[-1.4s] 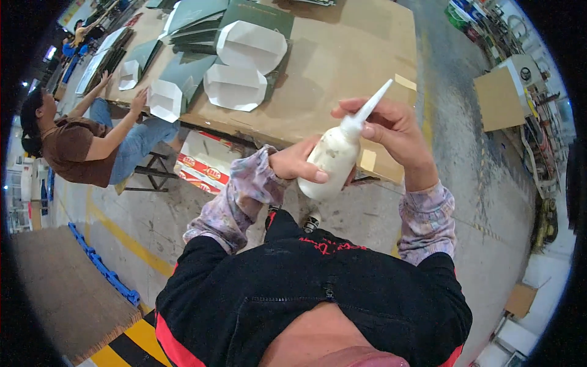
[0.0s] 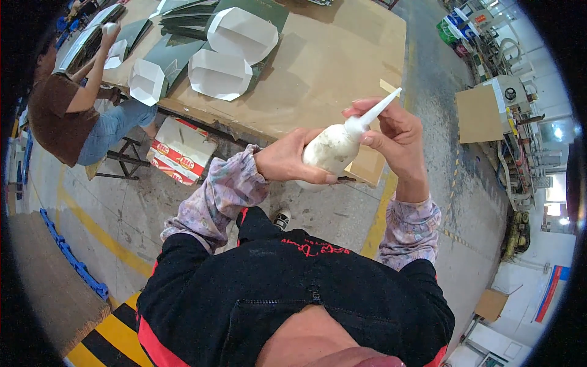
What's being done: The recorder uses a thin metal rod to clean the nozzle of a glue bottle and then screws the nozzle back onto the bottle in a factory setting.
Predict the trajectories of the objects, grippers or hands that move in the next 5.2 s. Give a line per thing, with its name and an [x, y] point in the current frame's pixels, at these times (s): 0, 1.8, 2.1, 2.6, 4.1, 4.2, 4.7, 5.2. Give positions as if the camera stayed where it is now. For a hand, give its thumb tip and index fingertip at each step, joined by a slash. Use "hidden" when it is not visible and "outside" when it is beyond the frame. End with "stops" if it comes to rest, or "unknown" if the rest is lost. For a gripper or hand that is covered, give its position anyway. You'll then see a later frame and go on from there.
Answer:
white plastic glue bottle: [330, 150] [339, 195] [334, 201] [333, 198] [344, 257] [344, 256] [347, 254] [352, 251]
white pointed nozzle cap: [371, 115] [384, 157] [380, 160] [370, 156] [354, 233] [354, 232] [357, 230] [367, 226]
left hand: [334, 183]/[344, 154] [329, 193]/[357, 205] [313, 188]/[354, 217] [333, 201]/[348, 203] [357, 252]/[346, 264] [358, 251]/[346, 263] [360, 250]/[350, 260] [360, 256]/[353, 257]
right hand: [359, 140]/[355, 106] [391, 171]/[351, 131] [384, 182]/[351, 144] [365, 175]/[355, 147] [357, 250]/[342, 251] [358, 249]/[343, 250] [361, 247]/[346, 248] [369, 244]/[353, 240]

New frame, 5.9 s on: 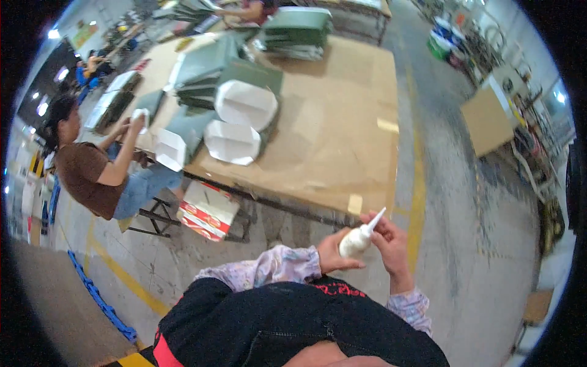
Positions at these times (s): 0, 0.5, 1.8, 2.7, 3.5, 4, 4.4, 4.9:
white plastic glue bottle: [354, 243] [345, 228] [353, 227] [396, 177] [444, 175] [440, 164] [447, 159] [455, 130]
white pointed nozzle cap: [371, 224] [361, 210] [374, 209] [420, 162] [459, 161] [457, 149] [467, 144] [468, 115]
left hand: [362, 266]/[362, 238] [353, 249]/[349, 222] [360, 245]/[361, 217] [401, 191]/[398, 168] [448, 185]/[442, 167] [445, 176]/[439, 156] [451, 168]/[445, 147] [463, 142]/[457, 127]
right hand: [370, 234]/[371, 214] [353, 229]/[359, 205] [363, 227]/[377, 198] [407, 177]/[417, 163] [452, 163]/[457, 161] [448, 151]/[455, 150] [456, 146]/[463, 146] [462, 118]/[468, 119]

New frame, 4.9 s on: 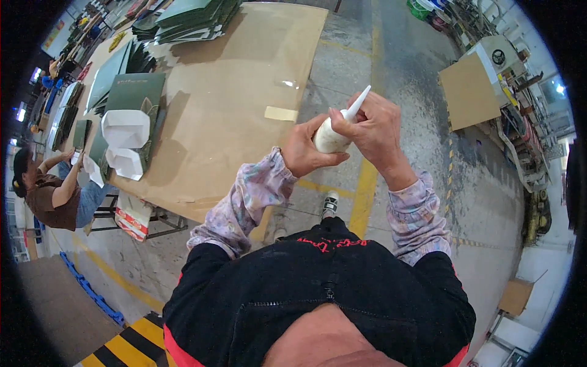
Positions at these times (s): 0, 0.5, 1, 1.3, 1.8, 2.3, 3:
white plastic glue bottle: [332, 134] [388, 70] [373, 23] [371, 26] [397, 11] outside outside
white pointed nozzle cap: [354, 107] [402, 43] [383, 2] [380, 5] outside outside outside
left hand: [345, 157]/[342, 127] [388, 75]/[402, 79] [380, 28]/[384, 24] [377, 31]/[383, 34] [401, 11]/[404, 16] outside outside
right hand: [335, 115]/[354, 115] [399, 52]/[395, 42] [385, 6]/outside [387, 13]/outside [406, 1]/outside outside outside

